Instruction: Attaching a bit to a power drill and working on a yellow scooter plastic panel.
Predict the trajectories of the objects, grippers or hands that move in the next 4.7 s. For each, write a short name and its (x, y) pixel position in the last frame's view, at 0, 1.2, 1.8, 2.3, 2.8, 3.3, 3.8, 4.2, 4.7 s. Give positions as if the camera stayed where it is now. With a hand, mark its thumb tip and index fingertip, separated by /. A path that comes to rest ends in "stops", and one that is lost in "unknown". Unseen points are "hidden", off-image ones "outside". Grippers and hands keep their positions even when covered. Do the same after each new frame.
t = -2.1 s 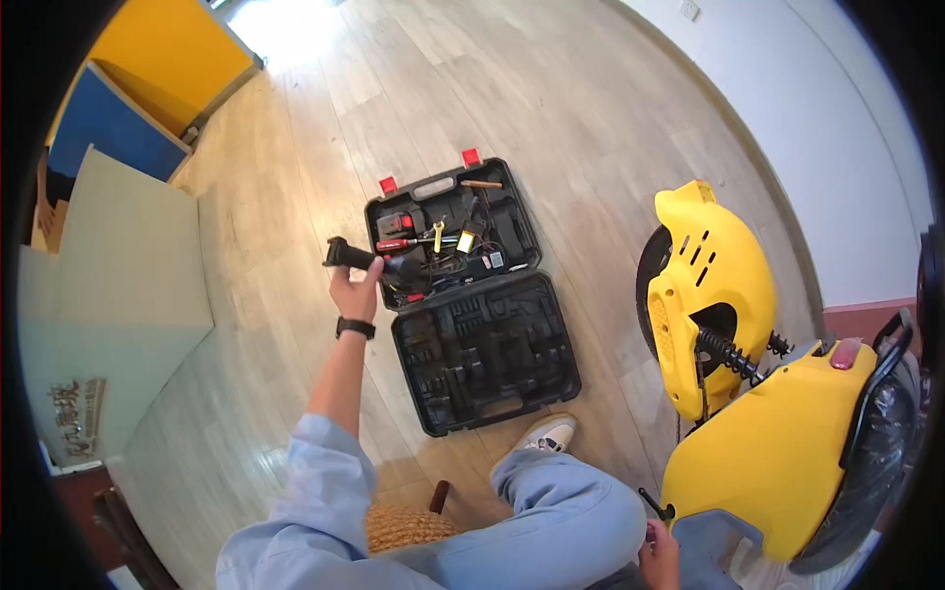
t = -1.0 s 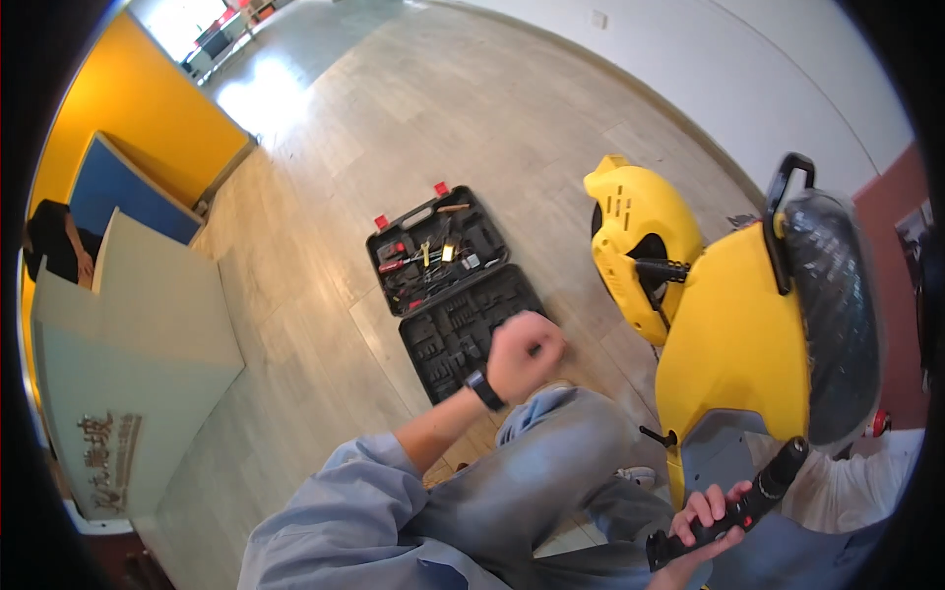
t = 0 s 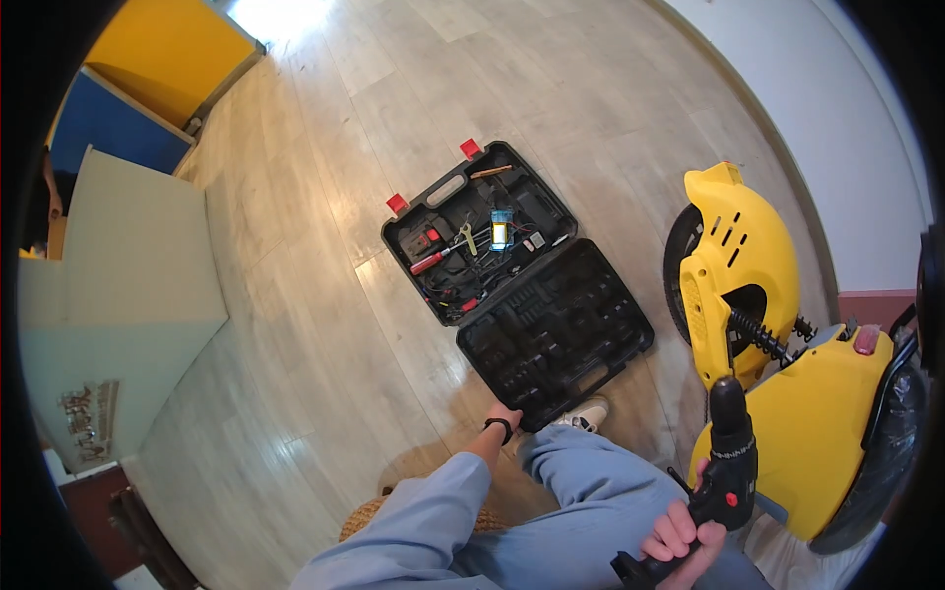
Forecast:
black cordless drill: (718, 490) (667, 458) (674, 462) (676, 464) (676, 464) (674, 460) (671, 460) (663, 479) (679, 478)
black charger with tangled cables: (518, 249) (518, 249) (515, 254) (517, 253) (516, 252) (525, 297) stops
left hand: (523, 410)/(511, 413) (434, 315)/(429, 311) (483, 286)/(478, 269) (506, 272)/(501, 266) (504, 273)/(499, 271) (507, 317)/(507, 309) (468, 479)/(470, 465) (416, 304)/(412, 294) (407, 257)/(400, 229)
right hand: (700, 536)/(689, 521) (668, 480)/(656, 485) (672, 483)/(659, 487) (671, 489)/(661, 499) (667, 486)/(651, 480) (668, 485)/(654, 472) (667, 469)/(652, 442) (652, 500)/(641, 510) (665, 515)/(663, 528)

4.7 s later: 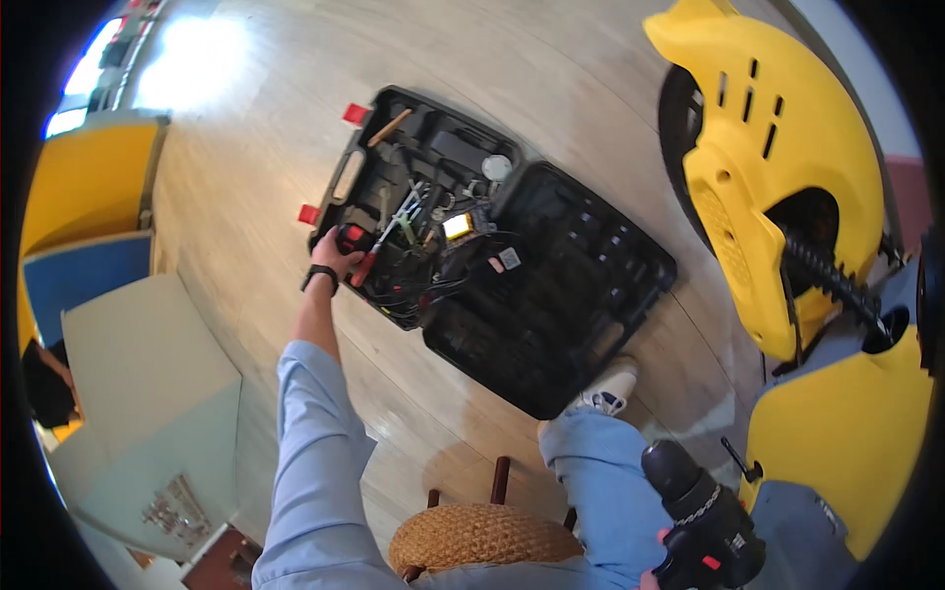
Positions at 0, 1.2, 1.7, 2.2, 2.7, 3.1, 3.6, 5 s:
black and red drill battery: (351, 239) hidden hidden hidden hidden hidden outside outside

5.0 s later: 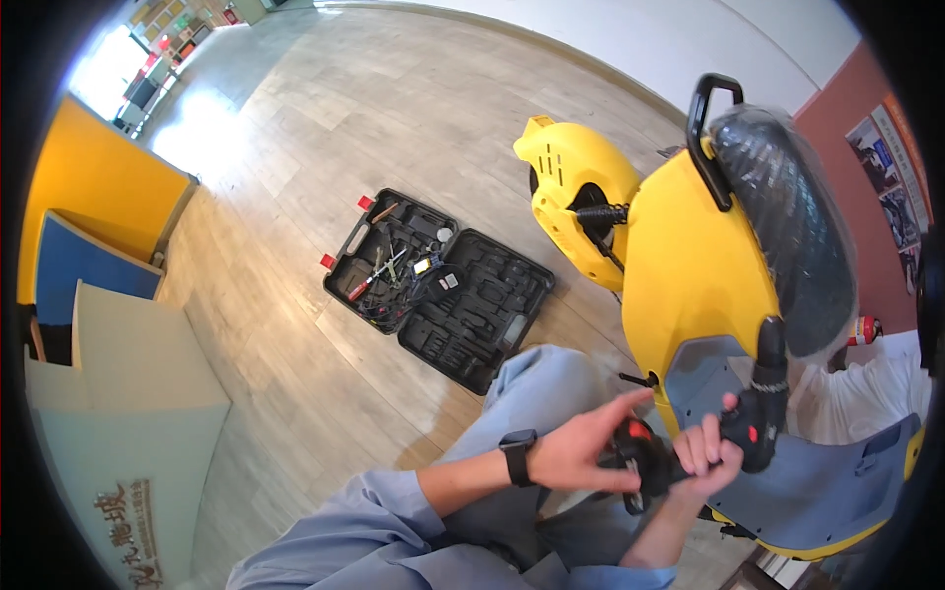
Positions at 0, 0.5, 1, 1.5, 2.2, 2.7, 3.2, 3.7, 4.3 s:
black cordless drill: (743, 428) (729, 419) (615, 289) (590, 316) (588, 314) (586, 314) (583, 314) (541, 316) (777, 500)
black and red drill battery: (638, 463) (625, 471) hidden hidden hidden hidden hidden (494, 395) (700, 527)
left hand: (630, 481)/(650, 394) (431, 314)/(430, 315) (420, 320)/(411, 306) (416, 324)/(410, 309) (416, 336)/(414, 320) (429, 332)/(425, 322) (405, 311)/(401, 311) (372, 290)/(370, 291) (670, 433)/(681, 424)
right hand: (730, 445)/(731, 393) (712, 463)/(705, 409) (627, 348)/(586, 319) (598, 363)/(570, 351) (599, 356)/(570, 348) (597, 356)/(566, 346) (586, 352)/(559, 345) (518, 327)/(499, 321) (760, 508)/(757, 479)

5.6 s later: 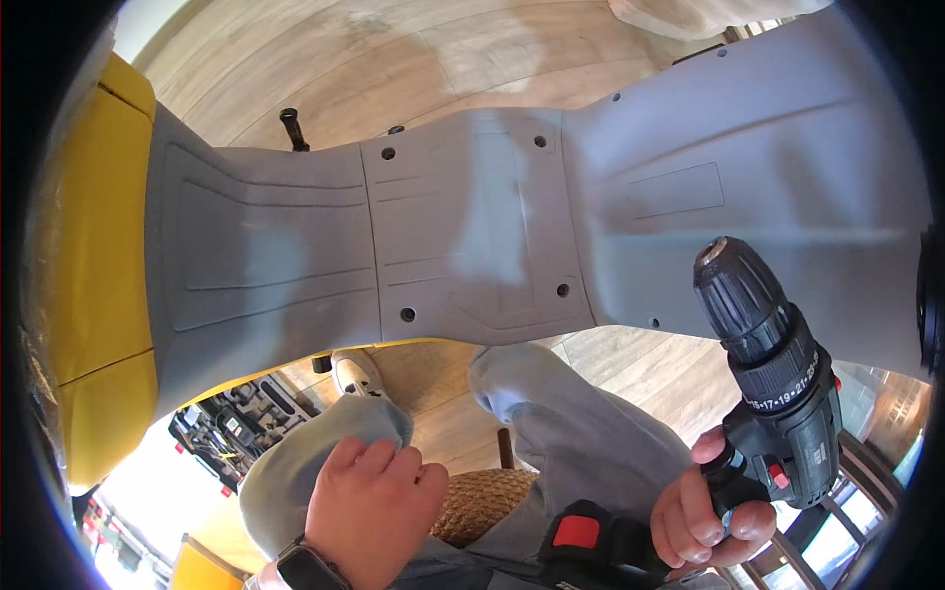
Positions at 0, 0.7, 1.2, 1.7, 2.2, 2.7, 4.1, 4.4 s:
black cordless drill: (768, 420) (731, 448) (713, 461) (737, 450) (740, 439) (740, 443) (728, 445) (748, 450)
black and red drill battery: (588, 553) (574, 586) outside (591, 578) (585, 581) (580, 580) (572, 582) (589, 576)
metal screwdriver bit: hidden (439, 430) (374, 365) (400, 275) (396, 298) (401, 304) (408, 303) (438, 277)
left hand: (421, 498)/(426, 487) (429, 416)/(418, 404) (334, 356)/(326, 343) (391, 274)/(403, 263) (394, 302)/(392, 284) (403, 307)/(402, 294) (413, 307)/(409, 298) (452, 287)/(449, 270)
right hand: (748, 516)/(703, 426) (699, 525)/(640, 449) (680, 522)/(626, 448) (714, 504)/(667, 438) (720, 511)/(662, 438) (717, 516)/(659, 436) (707, 518)/(646, 437) (717, 523)/(667, 448)

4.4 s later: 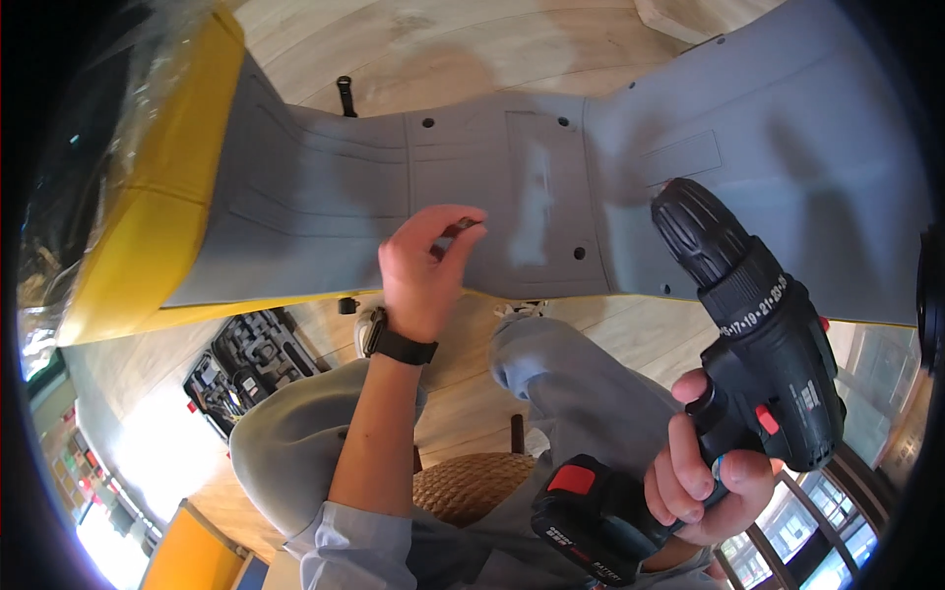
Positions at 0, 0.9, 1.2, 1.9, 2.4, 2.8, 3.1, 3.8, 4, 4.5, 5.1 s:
black cordless drill: (759, 376) (771, 363) (775, 362) (770, 379) (731, 358) (729, 356) (745, 366) (704, 433) (682, 446) (695, 440) (748, 488)
black and red drill battery: (588, 521) (635, 444) (635, 442) (638, 454) (628, 411) (626, 405) (627, 436) (591, 546) (590, 558) (562, 549) (607, 518)
metal screwdriver bit: (464, 224) (577, 248) (580, 252) (583, 246) (529, 202) (500, 201) (514, 199) hidden hidden (240, 576) (562, 243)
left hand: (476, 235)/(474, 218) (572, 251)/(576, 245) (577, 254)/(581, 248) (581, 243)/(579, 237) (522, 196)/(516, 189) (488, 191)/(492, 183) (497, 190)/(504, 182) unknown
right hand: (732, 462)/(674, 375) (760, 429)/(692, 420) (759, 428)/(692, 411) (756, 441)/(696, 412) (750, 401)/(687, 372) (749, 395)/(687, 362) (749, 422)/(693, 377) (688, 488)/(629, 421) (667, 500)/(587, 449) (675, 503)/(621, 428) (718, 545)/(699, 484)

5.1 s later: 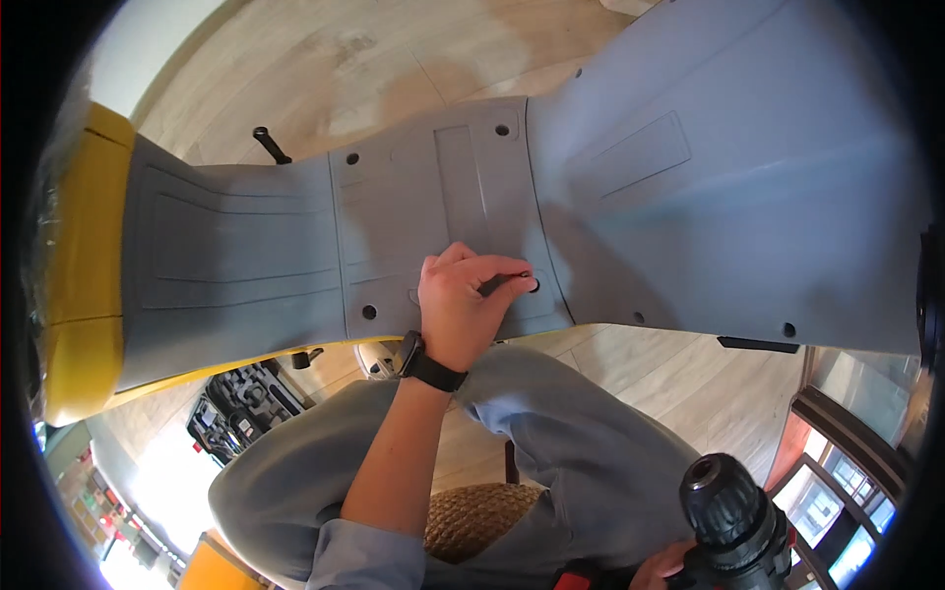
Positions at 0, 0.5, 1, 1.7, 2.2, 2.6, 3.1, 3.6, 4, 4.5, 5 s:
black and red drill battery: (579, 578) (569, 578) (568, 586) (568, 589) stops
metal screwdriver bit: (524, 276) (529, 275) (542, 275) (539, 266) (542, 264) (542, 265) (546, 262) (547, 264) (545, 270) stops
left hand: (522, 282)/(521, 270) (533, 284)/(527, 274) (543, 285)/(526, 277) (541, 275)/(529, 267) (545, 275)/(530, 269) (545, 275)/(529, 269) (547, 272)/(530, 264) (544, 275)/(529, 266) (542, 278)/(525, 271) (538, 285)/(527, 279) (544, 274)/(527, 273)
right hand: outside/(680, 547) outside/(669, 551) outside/(676, 556) outside/(673, 566) outside/(676, 563) outside/(675, 561) outside/(675, 559) outside/(674, 557) outside/(672, 552) outside/(673, 544) outside/(673, 530)

